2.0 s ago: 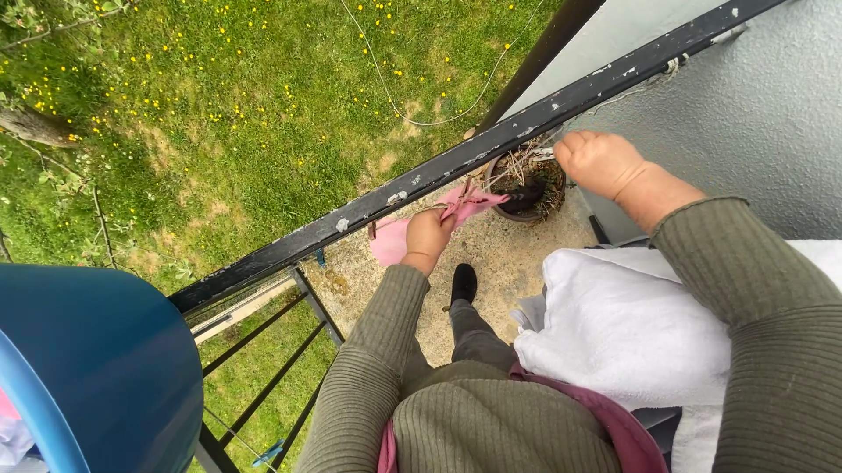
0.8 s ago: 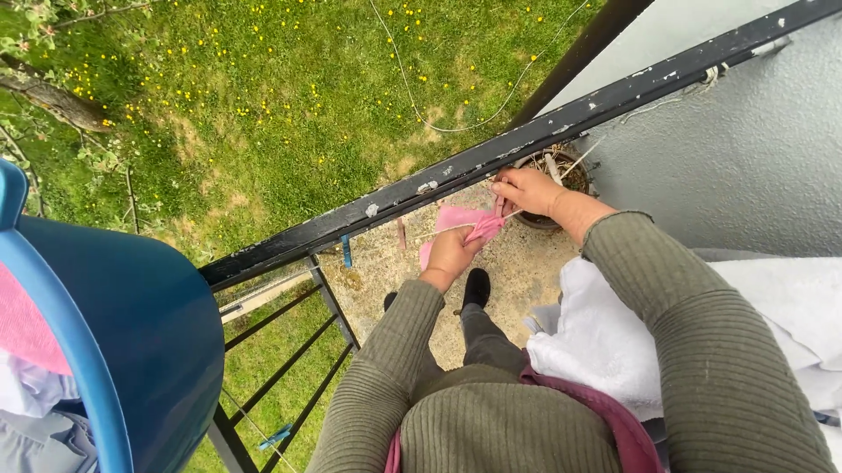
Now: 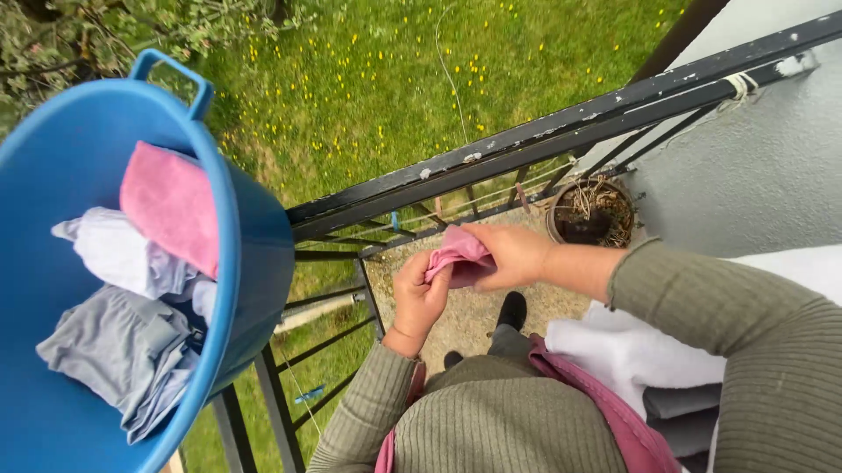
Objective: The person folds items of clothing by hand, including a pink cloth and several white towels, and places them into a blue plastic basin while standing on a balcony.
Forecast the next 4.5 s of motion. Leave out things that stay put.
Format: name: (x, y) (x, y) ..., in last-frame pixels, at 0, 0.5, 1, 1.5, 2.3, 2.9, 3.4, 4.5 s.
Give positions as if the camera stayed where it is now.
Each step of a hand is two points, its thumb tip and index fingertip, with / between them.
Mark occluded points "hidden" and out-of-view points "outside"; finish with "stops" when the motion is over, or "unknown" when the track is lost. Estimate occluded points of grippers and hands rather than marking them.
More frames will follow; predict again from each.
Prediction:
pink cloth: (459, 255) (409, 379) outside outside outside outside (373, 421) outside
left hand: (446, 261)/(445, 262) (333, 400)/(333, 390) outside outside outside outside outside outside
right hand: (476, 290)/(461, 229) (438, 349)/(430, 335) outside outside outside (408, 442)/(409, 431) (478, 420)/(460, 411) outside

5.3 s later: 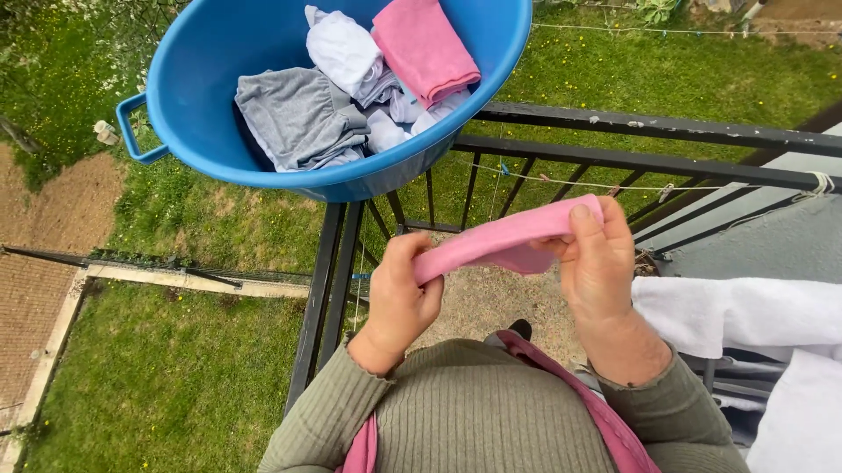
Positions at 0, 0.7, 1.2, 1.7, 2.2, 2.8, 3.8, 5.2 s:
pink cloth: (507, 239) (543, 266) (519, 249) (472, 251) (460, 248) (434, 275) (429, 276) (438, 60)
left hand: (430, 269)/(428, 236) (498, 383)/(508, 325) (455, 229)/(441, 178) (403, 242)/(405, 228) (378, 261)/(381, 258) (352, 236)/(364, 230) (389, 239)/(387, 234) (375, 172)/(352, 154)
right hand: (581, 212)/(583, 209) (598, 191)/(604, 186) (563, 243)/(532, 253) (532, 231)/(543, 211) (538, 241)/(541, 237) (547, 234)/(470, 230) (444, 267)/(436, 254) (442, 101)/(385, 42)

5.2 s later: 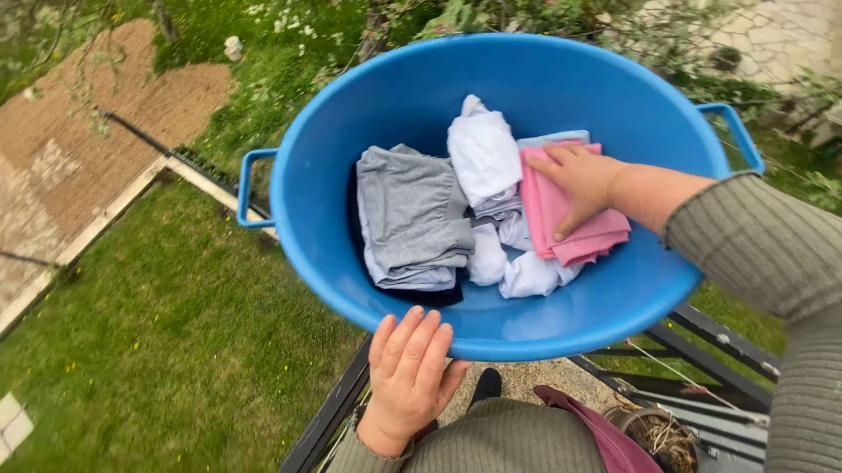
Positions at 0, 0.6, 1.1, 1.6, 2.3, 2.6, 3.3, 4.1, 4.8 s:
left hand: (466, 366)/(449, 329) (472, 420)/(450, 372) outside outside outside outside outside outside outside
right hand: (559, 245)/(527, 156) (562, 263)/(560, 192) outside outside outside outside outside outside outside

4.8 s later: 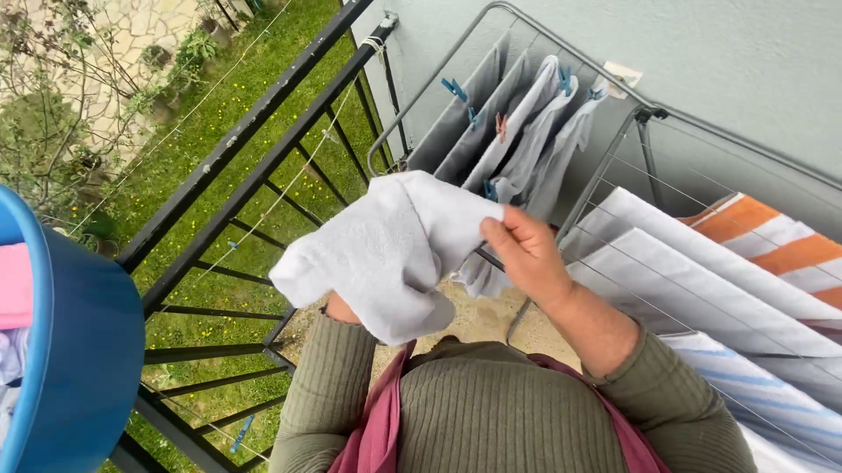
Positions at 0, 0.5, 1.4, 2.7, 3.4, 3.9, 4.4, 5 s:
white towel: (388, 250) (591, 333) (730, 428) (710, 233) (740, 157) (663, 200) (750, 240) (666, 282)
left hand: (333, 243)/(361, 237) (465, 320)/(473, 313) (521, 393)/(527, 379) (599, 172)/(622, 172) (655, 173)/(705, 91) (618, 132)/(617, 134) (714, 462)/(729, 467) (592, 331)/(595, 337)
right hand: (494, 228)/(484, 217) outside/(830, 335) outside unknown

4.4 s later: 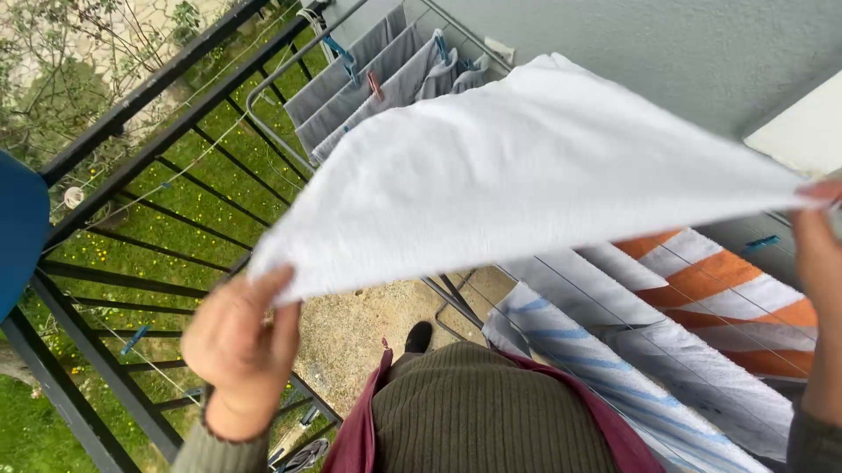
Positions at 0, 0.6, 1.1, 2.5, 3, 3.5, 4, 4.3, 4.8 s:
white towel: (507, 177) (490, 219) (468, 190) (479, 19) (412, 173) (419, 183) (419, 181) (390, 191) (198, 268)
left hand: (287, 277)/(283, 274) (360, 242)/(361, 246) (390, 180)/(378, 155) (407, 42)/(400, 20) (364, 188)/(356, 173) (381, 182)/(369, 184) (382, 188)/(367, 186) (359, 224)/(394, 225) (151, 313)/(184, 285)
right hand: (796, 191)/(803, 192) (652, 199)/(653, 192) (553, 185)/(562, 182) (544, 104)/(547, 131) (446, 213)/(453, 229) (451, 204)/(473, 214) (446, 180)/(452, 173) (407, 182)/(403, 163) (253, 204)/(253, 205)

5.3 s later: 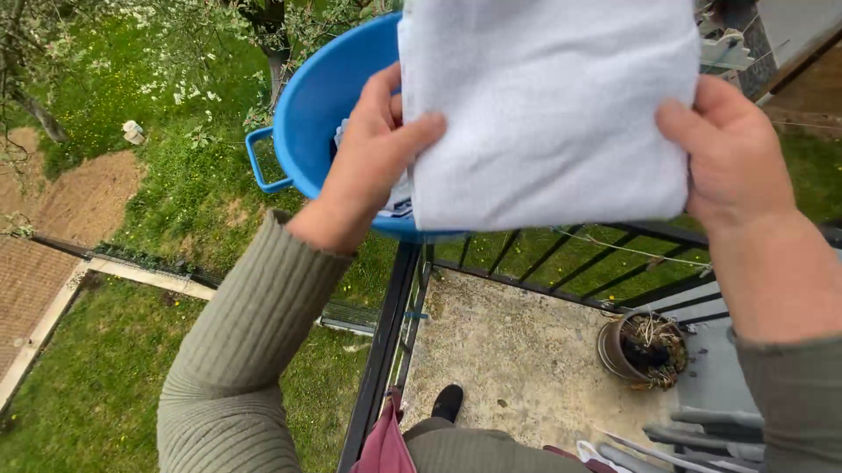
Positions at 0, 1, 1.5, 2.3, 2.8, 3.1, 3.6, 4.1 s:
white towel: (550, 112) (466, 149) (562, 154) hidden hidden hidden hidden hidden
left hand: (442, 122)/(418, 66) (458, 221)/(448, 164) (545, 215)/(543, 171) outside outside outside outside outside
right hand: (658, 109)/(659, 81) (506, 198)/(492, 146) (637, 303)/(631, 299) outside outside outside outside outside

